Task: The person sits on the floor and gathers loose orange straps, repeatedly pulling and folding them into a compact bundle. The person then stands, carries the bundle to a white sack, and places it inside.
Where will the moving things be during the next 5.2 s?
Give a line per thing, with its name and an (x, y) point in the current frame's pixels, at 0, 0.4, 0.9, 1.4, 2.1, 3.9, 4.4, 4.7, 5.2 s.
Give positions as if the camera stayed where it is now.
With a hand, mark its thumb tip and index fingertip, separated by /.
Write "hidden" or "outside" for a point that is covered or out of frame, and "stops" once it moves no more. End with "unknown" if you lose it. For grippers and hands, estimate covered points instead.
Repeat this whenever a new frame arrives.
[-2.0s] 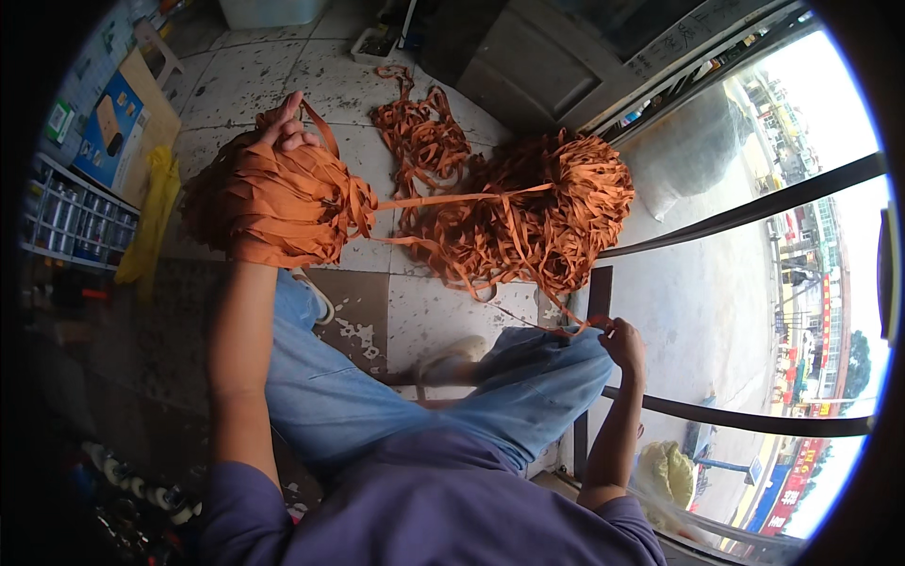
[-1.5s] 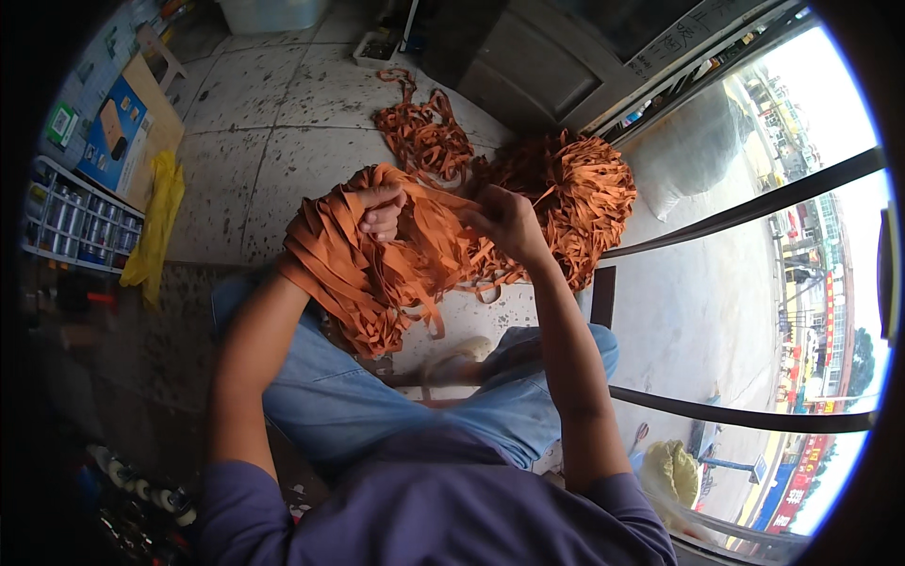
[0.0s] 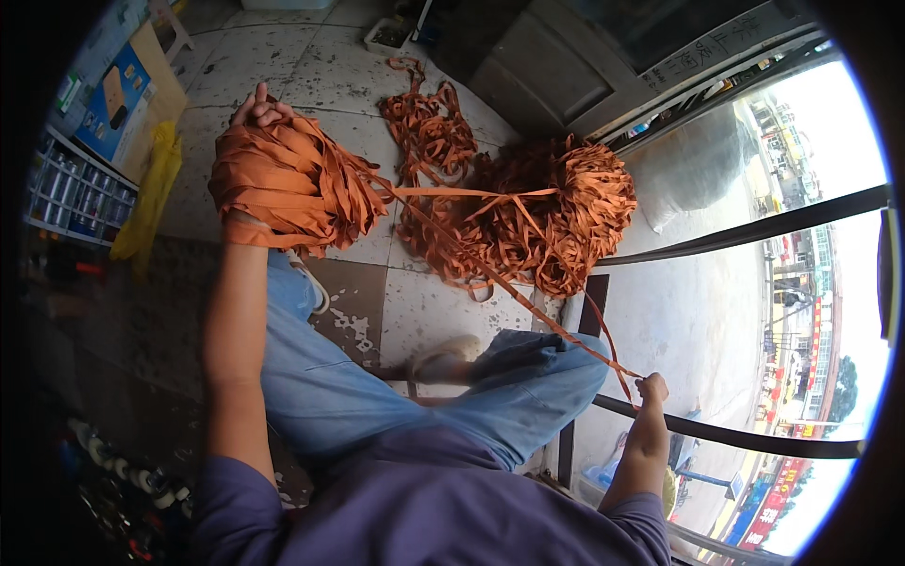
bundle of orange straps: (294, 187) (334, 207) (343, 215) (301, 190) (314, 208) (366, 248) (374, 247) (360, 232) (297, 189)
left hand: (257, 94)/(267, 85) (345, 114)/(379, 100) (335, 111)/(352, 117) (330, 114)/(360, 97) (267, 95)/(279, 95) (420, 189)/(430, 193) (426, 229)/(460, 236) (345, 131)/(380, 87) (327, 129)/(354, 86)
right hand: (635, 378)/(645, 381) (443, 288)/(440, 284) (537, 260)/(544, 258) (543, 312)/(545, 308) (608, 343)/(618, 347) (416, 161)/(428, 159) (415, 177)/(415, 164) (474, 231)/(482, 219) (573, 328)/(581, 319)

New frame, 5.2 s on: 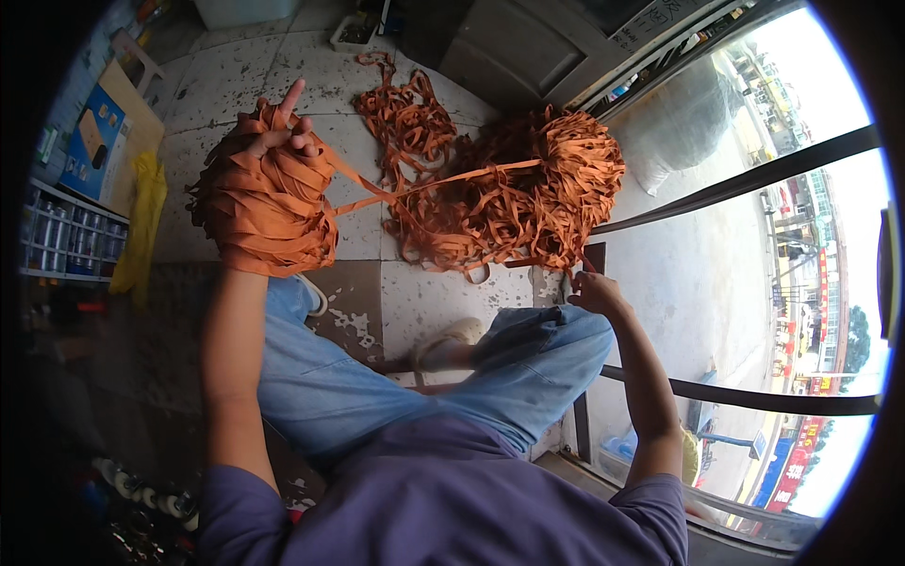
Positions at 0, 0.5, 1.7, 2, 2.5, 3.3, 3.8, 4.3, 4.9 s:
bundle of orange straps: (269, 198) (354, 231) (346, 214) (278, 204) (322, 232) (259, 205) (327, 233) (278, 208) (331, 228)
left hand: (283, 135)/(305, 89) (345, 163)/(360, 163) (333, 137)/(341, 141) (236, 121)/(245, 110) (357, 158)/(363, 164) (261, 116)/(276, 106) (362, 184)/(379, 181) (230, 120)/(243, 96) (361, 163)/(370, 171)
right hand: (570, 298)/(576, 287) (454, 192)/(472, 195) (498, 219)/(510, 215) (646, 343)/(654, 349) (371, 147)/(376, 132) (581, 280)/(592, 278) (378, 167)/(383, 150) (645, 346)/(653, 352) (380, 151)/(397, 143)

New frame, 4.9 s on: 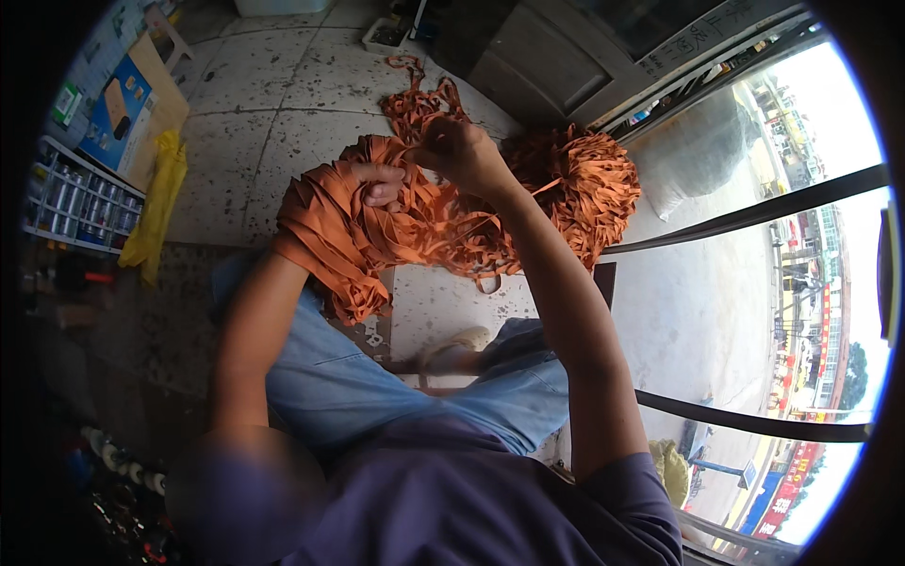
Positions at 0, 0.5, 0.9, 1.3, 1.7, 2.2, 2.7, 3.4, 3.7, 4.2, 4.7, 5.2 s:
bundle of orange straps: (361, 224) (297, 192) (323, 202) (365, 207) (309, 193) (332, 201) (353, 199) (323, 204) (364, 210) (305, 190) (357, 223) (305, 191)
left hand: (397, 164)/(405, 173) (256, 102)/(264, 94) (351, 129)/(381, 120) (367, 125)/(380, 137) (261, 107)/(268, 109) (384, 142)/(408, 143) (320, 98)/(322, 111) (354, 129)/(375, 136) (359, 126)/(360, 146) (274, 103)/(293, 85) (392, 156)/(407, 167) (262, 100)/(261, 106)
right hand: (415, 155)/(431, 148) (641, 386)/(647, 393) (455, 265)/(454, 267) (483, 195)/(498, 195) (660, 363)/(666, 373) (444, 218)/(442, 211) (566, 270)/(572, 271) (422, 210)/(421, 202) (442, 170)/(464, 174) (639, 352)/(645, 357) (405, 145)/(418, 137) (664, 374)/(667, 383)

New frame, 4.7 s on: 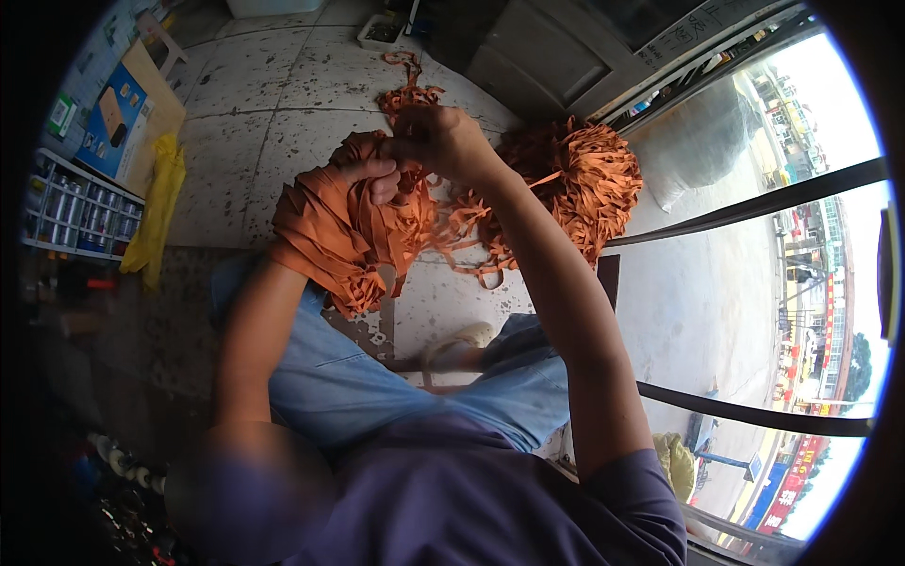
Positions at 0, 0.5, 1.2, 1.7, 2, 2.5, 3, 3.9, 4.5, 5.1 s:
bundle of orange straps: (353, 224) (301, 193) (370, 229) (295, 196) (315, 201) (349, 213) (298, 194) (291, 190) (372, 211) (297, 192)
left hand: (385, 155)/(401, 166) (254, 104)/(253, 111) (385, 155)/(379, 175) (277, 112)/(285, 119) (349, 148)/(371, 135) (317, 118)/(319, 131) (339, 138)/(367, 117) (301, 107)/(324, 104) (336, 113)/(344, 130) (321, 113)/(344, 111)
right hand: (398, 144)/(411, 134) (668, 365)/(672, 374) (458, 198)/(480, 199) (662, 332)/(667, 343) (431, 245)/(434, 239) (596, 294)/(606, 300) (487, 297)/(486, 290) (597, 307)/(605, 304) (506, 213)/(519, 211) (524, 299)/(520, 293)

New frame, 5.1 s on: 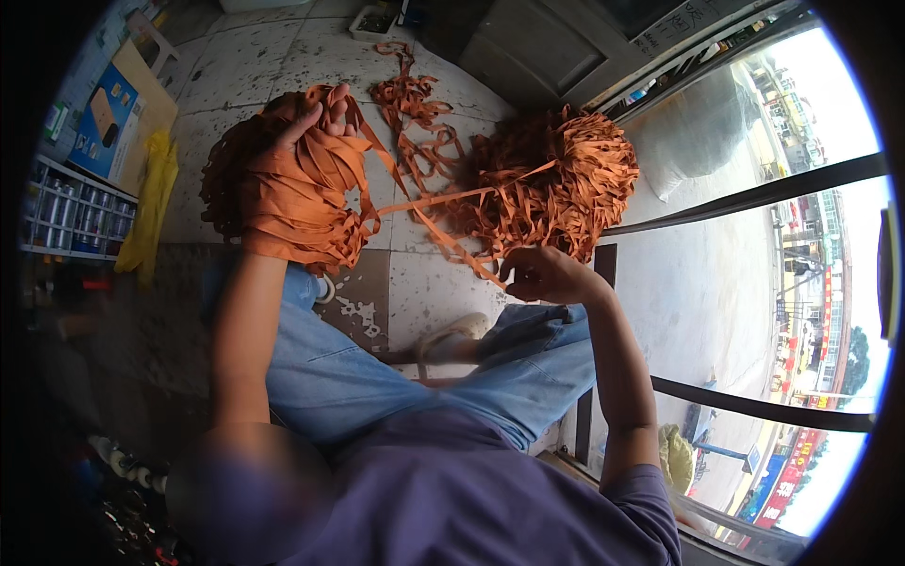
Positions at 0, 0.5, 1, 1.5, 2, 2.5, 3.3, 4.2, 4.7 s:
bundle of orange straps: (288, 181) (364, 212) (279, 186) (326, 226) (343, 213) (292, 192) (354, 213) (353, 217) (291, 191)
left hand: (313, 100)/(338, 98) (361, 120)/(358, 143) (283, 101)/(301, 101) (364, 151)/(368, 160) (329, 117)/(331, 137) (261, 112)/(270, 116) (354, 130)/(357, 144) (379, 146)/(383, 170) (265, 93)/(285, 76)
right hand: (522, 293)/(518, 286) (490, 194)/(499, 186) (612, 315)/(621, 321) (397, 190)/(394, 186) (528, 272)/(539, 258) (643, 303)/(642, 311) (505, 226)/(515, 226) (410, 159)/(428, 151) (649, 321)/(658, 327)

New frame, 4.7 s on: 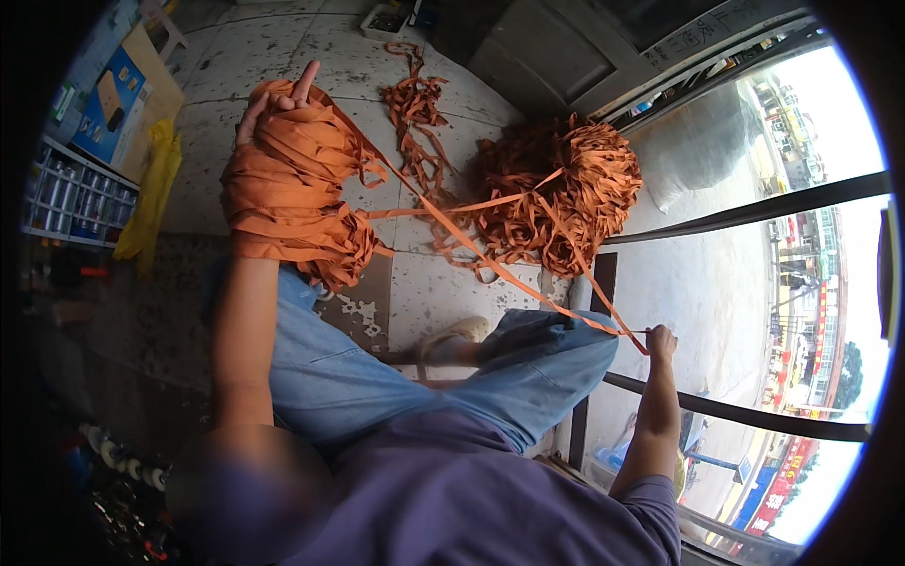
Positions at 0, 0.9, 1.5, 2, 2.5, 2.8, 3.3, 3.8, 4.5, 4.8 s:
bundle of orange straps: (297, 187) (364, 216) (337, 203) (270, 176) (364, 205) (307, 185) (334, 200) (320, 184) (330, 189) (356, 206)
left hand: (278, 84)/(300, 69) (400, 146)/(431, 153) (291, 97)/(318, 47) (257, 104)/(274, 55) (354, 132)/(382, 124) (255, 92)/(267, 62) (379, 146)/(402, 135) (277, 88)/(281, 90) (333, 118)/(372, 83) (384, 139)/(403, 142)
right hand: (646, 327)/(653, 333) (422, 115)/(405, 131) (478, 202)/(478, 205) (613, 300)/(619, 301) (452, 157)/(471, 155) (623, 326)/(632, 331) (414, 154)/(414, 154) (614, 320)/(622, 325) (390, 152)/(386, 143) (429, 116)/(446, 92)

